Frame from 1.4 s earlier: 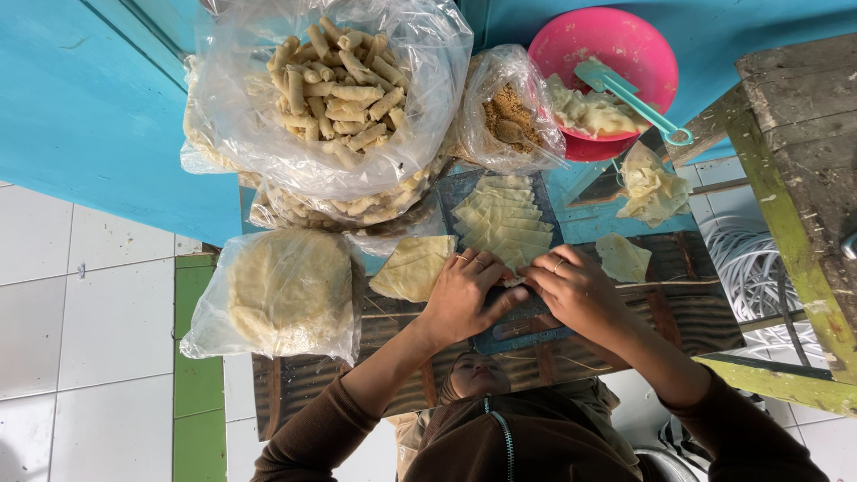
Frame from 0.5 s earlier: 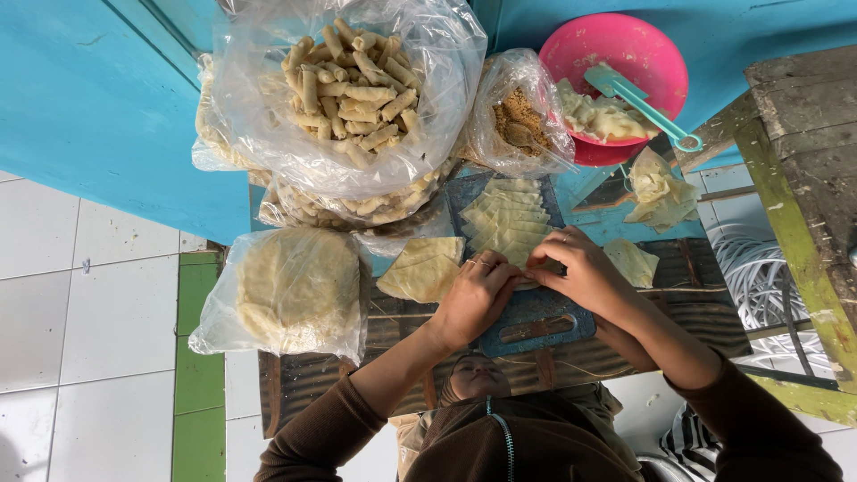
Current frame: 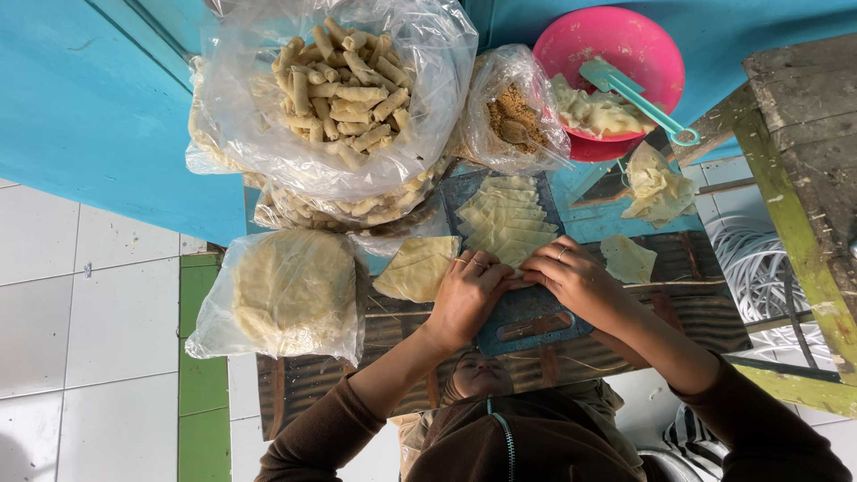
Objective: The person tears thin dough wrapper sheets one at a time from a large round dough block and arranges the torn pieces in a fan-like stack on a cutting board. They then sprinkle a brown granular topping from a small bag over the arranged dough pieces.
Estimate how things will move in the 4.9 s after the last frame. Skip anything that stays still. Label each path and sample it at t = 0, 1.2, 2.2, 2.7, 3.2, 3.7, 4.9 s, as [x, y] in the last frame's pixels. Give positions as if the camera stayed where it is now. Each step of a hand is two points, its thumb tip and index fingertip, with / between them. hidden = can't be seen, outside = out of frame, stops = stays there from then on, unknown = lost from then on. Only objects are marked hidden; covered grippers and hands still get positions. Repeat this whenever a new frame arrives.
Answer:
thin dough wrapper roll: [518, 278] [509, 264] [514, 246] [557, 57] hidden hidden hidden
small metal spoon: [528, 138] [528, 138] [528, 138] [528, 138] [536, 141] [527, 135] [564, 198]
left hand: [508, 284]/[508, 273] [505, 261]/[499, 259] [502, 265]/[491, 256] [508, 264]/[497, 256] [512, 266]/[505, 248] [511, 269]/[504, 250] [526, 280]/[499, 243]
right hand: [535, 279]/[527, 268] [526, 264]/[524, 253] [556, 254]/[525, 237] [554, 92]/[565, 79] [540, 148]/[549, 135] [531, 132]/[533, 122] [595, 215]/[590, 202]

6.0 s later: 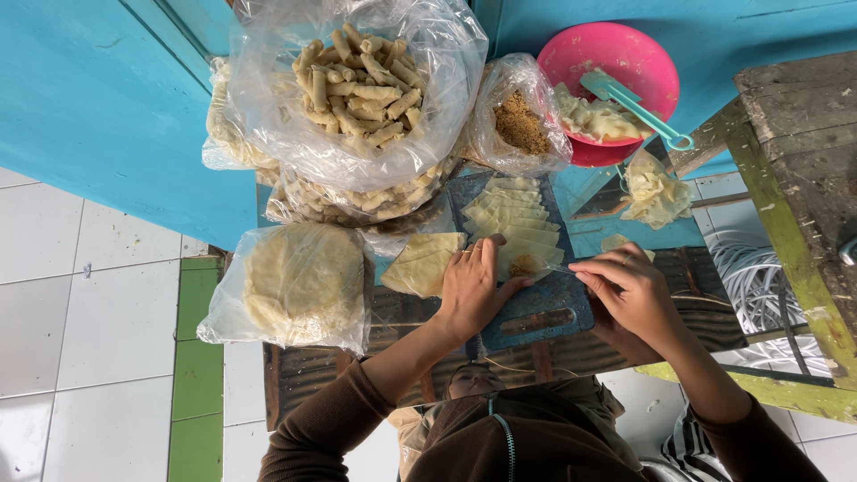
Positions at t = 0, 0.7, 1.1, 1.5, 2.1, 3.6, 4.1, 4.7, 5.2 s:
thin dough wrapper roll: [526, 262] [531, 260] [531, 263] [521, 271] [525, 278] [518, 267] [518, 259] [515, 250] [511, 236]
small metal spoon: [546, 268] [520, 136] stops
left hand: [530, 283]/[498, 242] [524, 288]/[510, 251] [524, 291]/[517, 267] [523, 287]/[517, 266] [502, 276]/[509, 272] [512, 272]/[508, 264] [512, 258]/[496, 260] [508, 250]/[499, 250] [506, 256]/[497, 239]
right hand: [582, 278]/[578, 266] [551, 240]/[565, 228] [548, 261]/[556, 250] [531, 273]/[533, 252] [531, 291]/[526, 272] [534, 268]/[529, 259] [528, 255]/[531, 245] [526, 249]/[531, 238] [545, 247]/[520, 219]

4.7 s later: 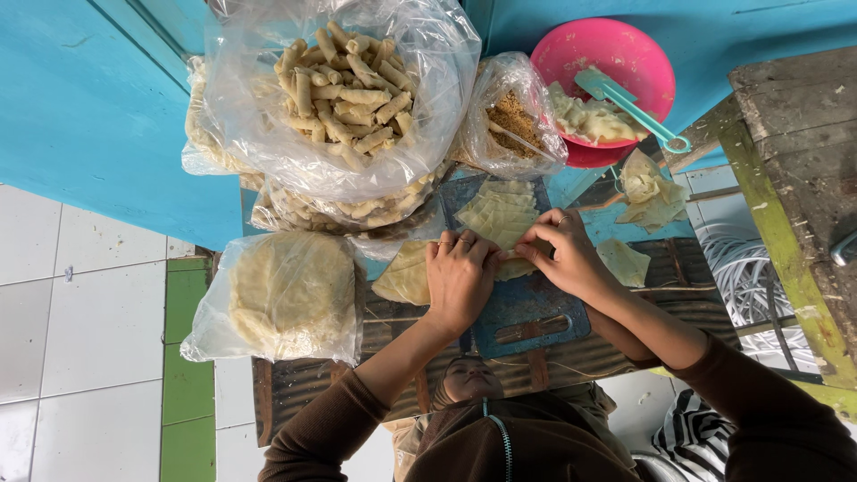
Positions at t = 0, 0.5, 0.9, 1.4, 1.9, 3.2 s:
thin dough wrapper roll: [509, 254] [507, 240] [522, 226] [367, 14] hidden hidden
small metal spoon: [513, 137] [513, 137] [513, 137] [516, 137] [519, 137] [549, 129]
right hand: [520, 250]/[525, 240] [539, 249]/[514, 220] [534, 235]/[532, 216] [465, 68]/[477, 49] [523, 135]/[533, 129] [560, 122]/[559, 116]

